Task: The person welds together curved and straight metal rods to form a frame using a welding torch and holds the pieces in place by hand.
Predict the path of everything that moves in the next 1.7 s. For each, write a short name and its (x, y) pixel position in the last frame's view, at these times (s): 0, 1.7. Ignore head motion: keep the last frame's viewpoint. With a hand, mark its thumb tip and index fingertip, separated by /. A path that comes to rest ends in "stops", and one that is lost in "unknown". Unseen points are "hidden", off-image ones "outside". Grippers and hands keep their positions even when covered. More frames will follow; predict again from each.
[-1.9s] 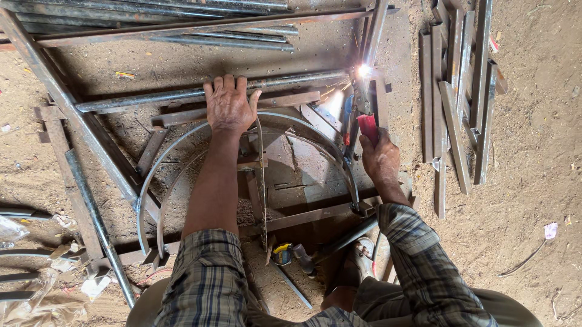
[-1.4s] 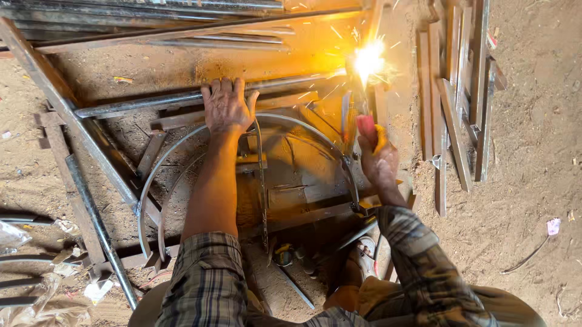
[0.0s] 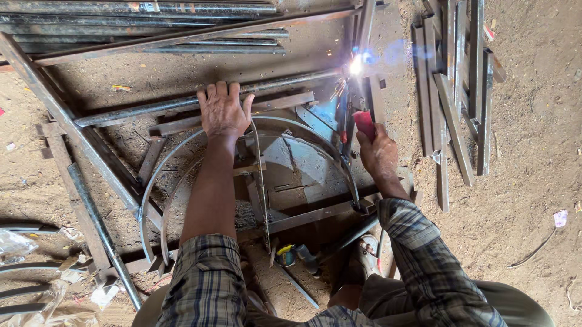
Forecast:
left hand: (252, 97)/(236, 91) (160, 205)/(122, 199)

